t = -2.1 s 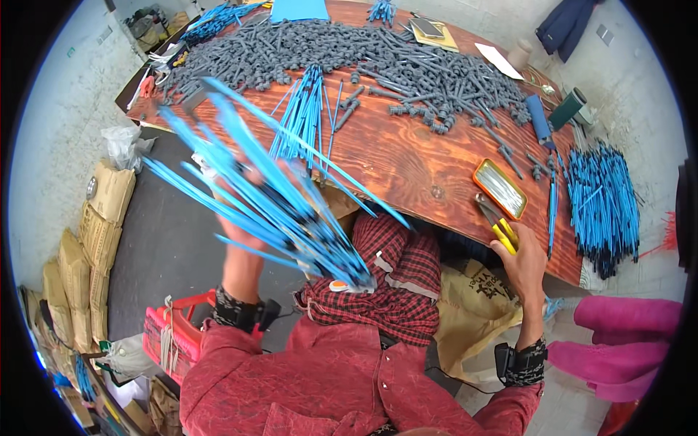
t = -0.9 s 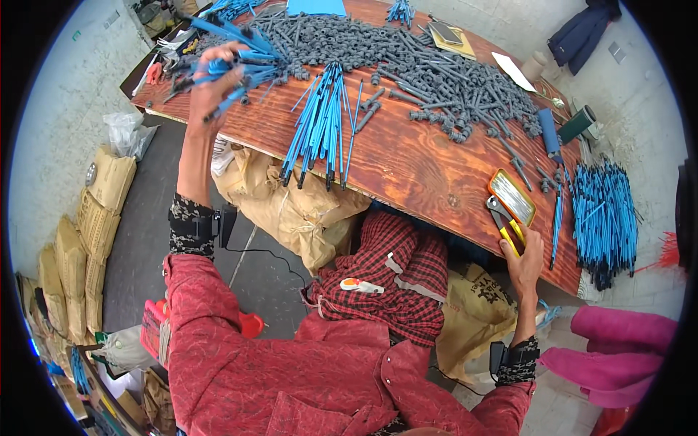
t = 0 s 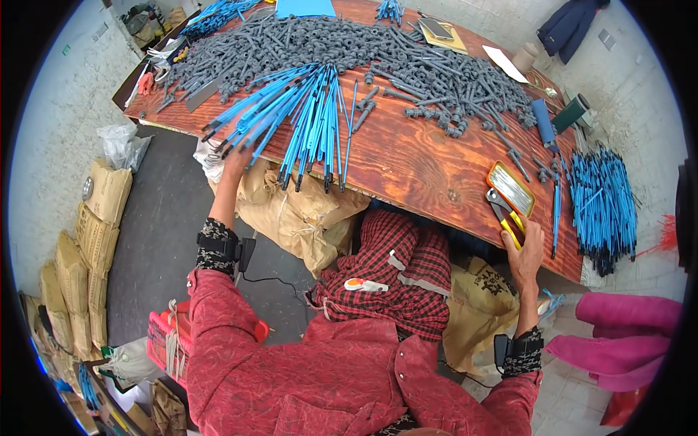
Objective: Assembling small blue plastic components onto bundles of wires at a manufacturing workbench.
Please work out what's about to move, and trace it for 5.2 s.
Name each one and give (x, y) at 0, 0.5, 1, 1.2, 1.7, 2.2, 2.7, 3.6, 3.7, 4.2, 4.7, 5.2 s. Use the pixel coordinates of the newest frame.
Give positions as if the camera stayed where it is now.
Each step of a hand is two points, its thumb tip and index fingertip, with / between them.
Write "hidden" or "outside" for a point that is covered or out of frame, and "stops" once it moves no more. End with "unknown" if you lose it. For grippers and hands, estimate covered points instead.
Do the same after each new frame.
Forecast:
yellow-handled pliers: (506, 216) (506, 211) (517, 217) (525, 226) stops
large pile of blue ribs: (602, 205) (602, 205) (602, 205) (602, 205) (602, 205) (602, 205) (602, 205) (596, 206) (593, 202) (595, 211) stops
small bunch of hinged blue ribs: (556, 209) (556, 209) (556, 209) (564, 194) (556, 206) (574, 212) (562, 221) (560, 220) (564, 215) hidden hidden hidden
left hand: (255, 140)/(253, 126) (203, 167)/(204, 153) (432, 196)/(447, 191) (470, 213)/(481, 205) (468, 214)/(474, 213) (493, 218)/(497, 218) (530, 245)/(533, 246) (580, 209)/(561, 190) (586, 200)/(562, 186) (591, 169)/(573, 189) (563, 174)/(559, 179) (559, 185)/(554, 177)
right hand: (507, 233)/(522, 218) (504, 232)/(522, 219) (516, 229)/(528, 218) (543, 217)/(550, 214) (555, 238)/(558, 244) (560, 242)/(566, 245) (592, 226)/(591, 233) (618, 194)/(622, 206) (615, 193)/(620, 201) (589, 198)/(606, 195) (568, 187)/(593, 182) (580, 195)/(603, 190)

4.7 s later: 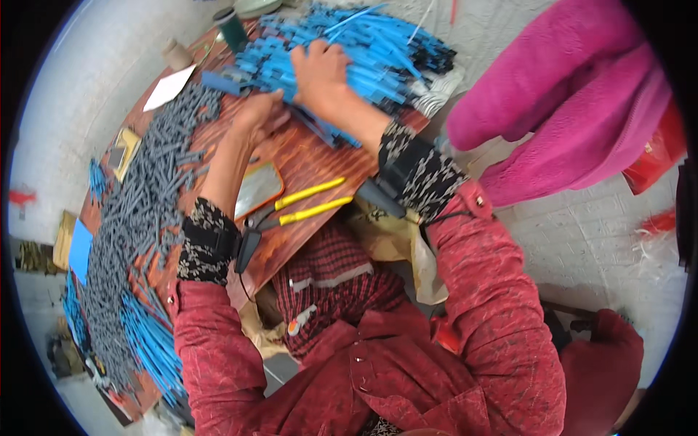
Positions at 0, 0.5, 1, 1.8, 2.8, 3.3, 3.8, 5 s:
small bunch of hinged blue ribs: hidden hidden hidden (340, 152) (272, 174) (253, 270) (261, 315) (261, 305)
left hand: (284, 88)/(293, 91) (271, 127)/(272, 115) (309, 118)/(305, 111) (285, 127)/(292, 132) (170, 173)/(179, 154) (186, 259)/(187, 257) (198, 291)/(210, 284) (201, 275)/(205, 274)
right hand: (303, 86)/(312, 47) (311, 83)/(328, 36) (364, 99)/(375, 70) (398, 145)/(411, 163) (371, 201)/(361, 208) (338, 293)/(336, 294) (360, 169)/(370, 162) (352, 95)/(346, 112)

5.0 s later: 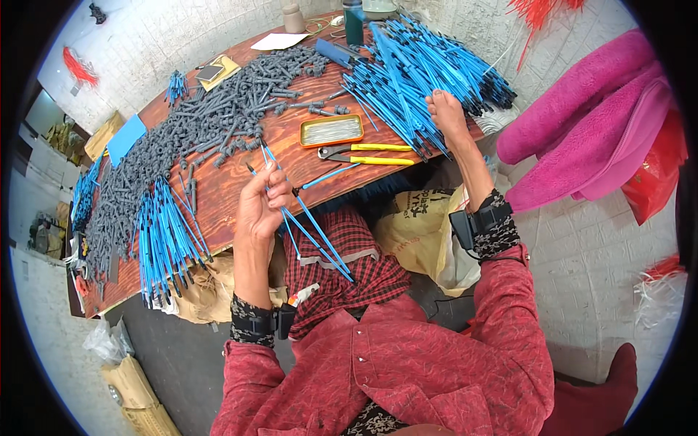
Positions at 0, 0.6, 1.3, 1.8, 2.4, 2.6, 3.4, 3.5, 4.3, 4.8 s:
small bunch of hinged blue ribs: (303, 216) (322, 183) (297, 142) (296, 144) (256, 129) (239, 136) (250, 172) (256, 170) (267, 177) (268, 191)
hinged blue rib with black tips: (409, 76) (392, 63) (348, 81) (341, 99) (295, 99) (275, 105) (282, 89) (264, 108) (268, 133) (265, 162)
left hand: (267, 165)/(271, 165) (275, 120)/(282, 118) (285, 62)/(287, 69) (301, 64)/(300, 75) (237, 62)/(228, 70) (212, 66)/(209, 72) (193, 106)/(209, 105) (194, 104)/(213, 103) (218, 115)/(222, 117) (216, 133)/(229, 128)
right hand: (433, 92)/(425, 105) (422, 85)/(419, 96) (402, 112)/(403, 114) (392, 127)/(399, 124) (403, 123)/(407, 118) (401, 122)/(405, 118) (339, 165)/(342, 173) (333, 171)/(342, 175) (331, 185)/(317, 159) (327, 209)/(312, 183)

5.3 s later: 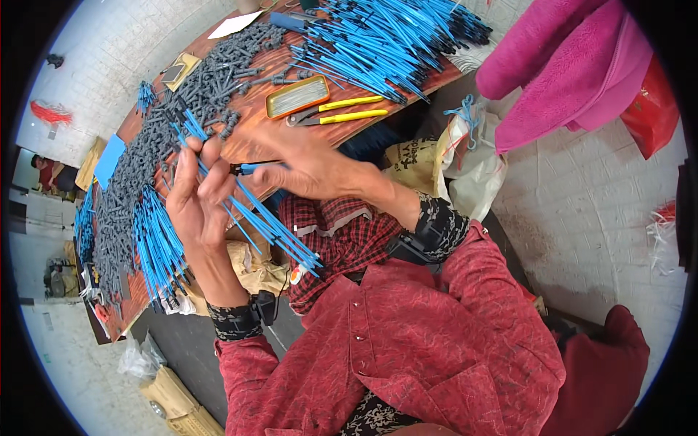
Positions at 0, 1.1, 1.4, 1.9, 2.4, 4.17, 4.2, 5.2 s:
small bunch of hinged blue ribs: (245, 202) (241, 185) (238, 183) (239, 177) (236, 155) (244, 186) (242, 186) (255, 185)
hinged blue rib with black tips: hidden (349, 72) (350, 54) (310, 30) (239, 115) hidden hidden hidden
left hand: (181, 151)/(197, 129) (184, 152)/(185, 136) (185, 152)/(184, 137) (191, 142)/(195, 129) (191, 120)/(192, 111) (182, 154)/(194, 124) (184, 154)/(193, 125) (198, 149)/(203, 136)
right hand: (254, 184)/(245, 138) (398, 102)/(400, 93) (392, 75)/(400, 74) (369, 69)/(370, 78) (315, 143)/(308, 128) (294, 200)/(267, 175) (297, 183)/(282, 162) (381, 64)/(383, 75)

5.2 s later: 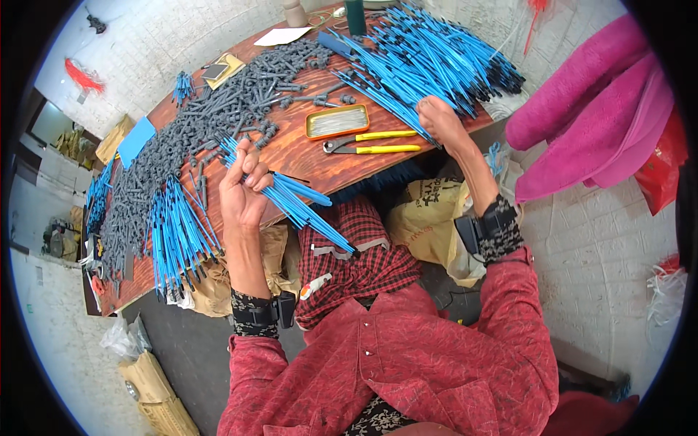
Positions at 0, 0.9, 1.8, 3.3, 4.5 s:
small bunch of hinged blue ribs: (289, 198) (283, 181) (275, 193) (279, 207) (287, 192)
hinged blue rib with black tips: (384, 101) (309, 151) (306, 154) hidden hidden
left hand: (238, 152)/(246, 140) (233, 127)/(242, 124) (250, 131)/(253, 133) (225, 151)/(236, 142) (239, 138)/(250, 130)
right hand: (424, 103)/(423, 114) (380, 187)/(380, 174) (369, 195)/(371, 184) (361, 189)/(363, 186) (394, 154)/(385, 172)

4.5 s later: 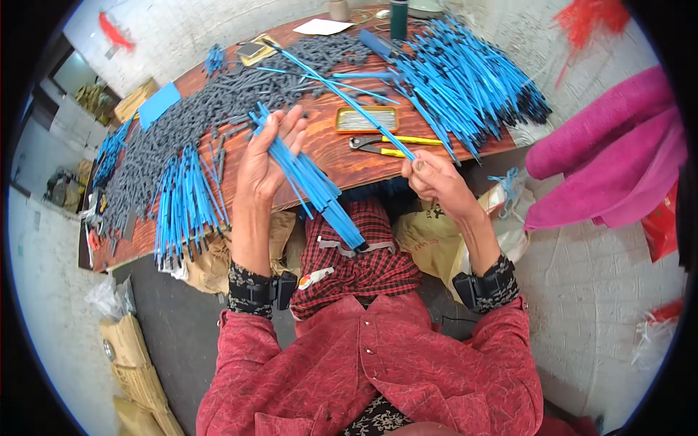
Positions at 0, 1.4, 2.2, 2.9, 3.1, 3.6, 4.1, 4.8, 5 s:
small bunch of hinged blue ribs: (308, 180) (308, 176) (330, 193) (302, 189) (300, 188) (299, 190) (304, 173) (300, 165) (291, 167)
hinged blue rib with black tips: (344, 96) (326, 153) hidden hidden hidden hidden hidden hidden hidden
hinged blue rib with black tips: hidden hidden hidden (422, 110) (417, 107) (429, 88) (371, 81) (334, 123) (331, 124)
left hand: (269, 118)/(281, 112) (276, 122)/(278, 117) (279, 136)/(293, 131) (262, 131)/(270, 118) (258, 133)/(266, 121) (256, 138)/(262, 124) (274, 113)/(276, 104) (268, 102)/(273, 104) (266, 103)/(267, 108)
right hand: (420, 161)/(407, 176) (382, 202)/(372, 212) (338, 220)/(335, 168) (452, 140)/(462, 146) (446, 144)/(456, 146) (459, 116)/(453, 128) (441, 138)/(436, 145) (401, 166)/(406, 167) (403, 163)/(410, 165)

